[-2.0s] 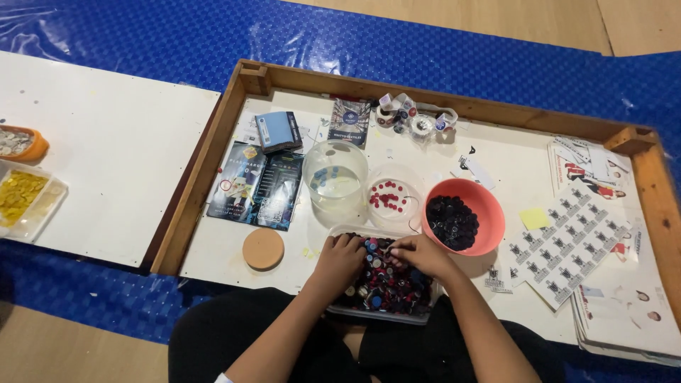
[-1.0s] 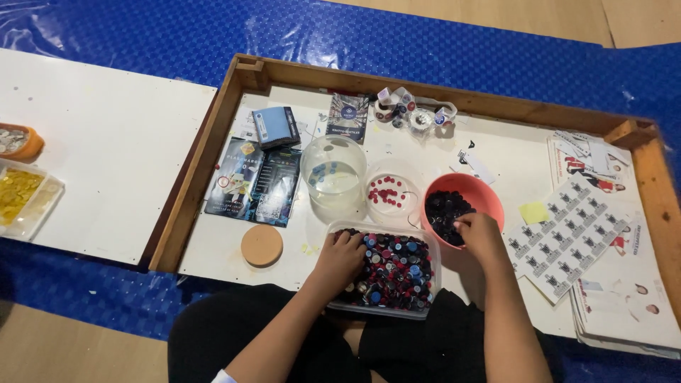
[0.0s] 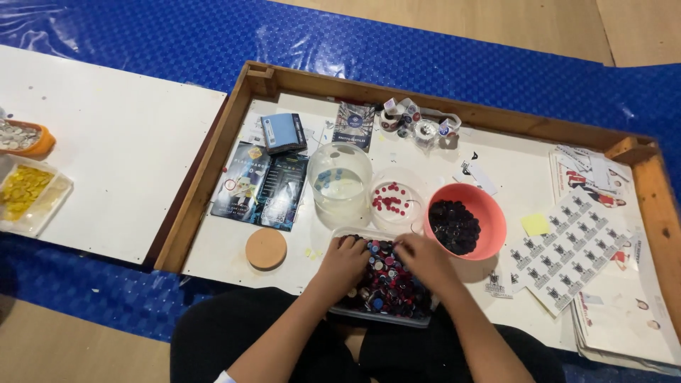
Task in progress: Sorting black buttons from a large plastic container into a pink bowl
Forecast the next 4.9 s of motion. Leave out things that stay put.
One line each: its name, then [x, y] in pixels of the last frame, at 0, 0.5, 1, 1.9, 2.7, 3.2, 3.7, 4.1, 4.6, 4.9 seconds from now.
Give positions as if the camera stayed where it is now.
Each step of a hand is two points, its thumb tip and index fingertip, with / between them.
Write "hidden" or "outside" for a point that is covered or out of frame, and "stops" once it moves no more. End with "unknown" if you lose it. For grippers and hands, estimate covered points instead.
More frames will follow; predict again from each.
left hand: [362, 265]/[364, 258] [360, 278]/[363, 256] [365, 276]/[365, 257] [363, 266]/[365, 259] [369, 268]/[371, 262] [381, 262]/[373, 247] [372, 271]/[375, 267] [367, 264]/[368, 258] [363, 256]/[362, 253] [376, 258]/[370, 253]
right hand: [397, 249]/[393, 242] [382, 270]/[380, 265] [399, 254]/[394, 248] [376, 271]/[376, 263] [451, 228]/[455, 221] [401, 242]/[398, 239] [414, 240]/[411, 235] [380, 265]/[380, 260] [382, 265]/[383, 258] [385, 259]/[382, 245]

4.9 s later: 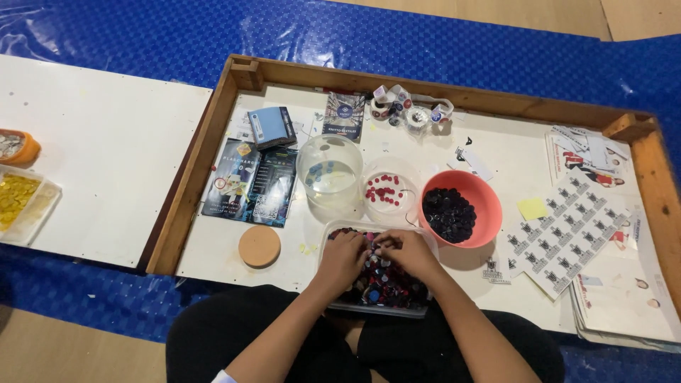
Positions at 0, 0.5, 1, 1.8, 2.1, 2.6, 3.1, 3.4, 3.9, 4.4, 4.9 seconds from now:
black button: [377, 244] [456, 217] hidden hidden hidden hidden hidden hidden hidden hidden hidden
light blue button: hidden hidden hidden hidden hidden hidden hidden hidden hidden [374, 234] [319, 181]
left hand: [369, 253]/[363, 248] [362, 259]/[363, 246] [358, 255]/[359, 249] [359, 257]/[362, 249] [342, 215]/[342, 218] [347, 222]/[349, 221] [356, 253]/[360, 250] [360, 255]/[365, 254] [370, 260]/[371, 260] [372, 239]/[373, 232] [321, 181]/[315, 181]
right hand: [377, 254]/[374, 240] [455, 218]/[455, 217] [369, 260]/[368, 249] [373, 265]/[371, 262] [370, 271]/[366, 265] [383, 243]/[383, 235] [383, 243]/[382, 237] [381, 244]/[381, 240] [381, 243]/[381, 240] [377, 238]/[377, 228] [373, 268]/[377, 267]

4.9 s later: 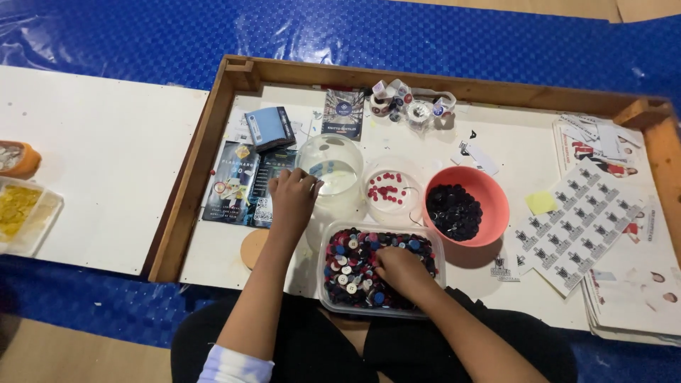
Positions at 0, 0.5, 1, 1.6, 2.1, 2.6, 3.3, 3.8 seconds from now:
light blue button: hidden hidden hidden [379, 238] [334, 187] hidden hidden hidden
left hand: [320, 183]/[314, 183] [371, 261]/[373, 259] [364, 239]/[364, 236] [376, 242]/[371, 241] [330, 189]/[333, 192] [365, 247]/[362, 243] [321, 177]/[320, 175] [352, 257]/[354, 256]
right hand: [378, 269]/[382, 269] [389, 247]/[390, 246] [391, 244]/[391, 242] [385, 235]/[383, 229] [369, 259]/[367, 253] [374, 263]/[370, 256] [358, 278]/[357, 271] [368, 277]/[367, 275]

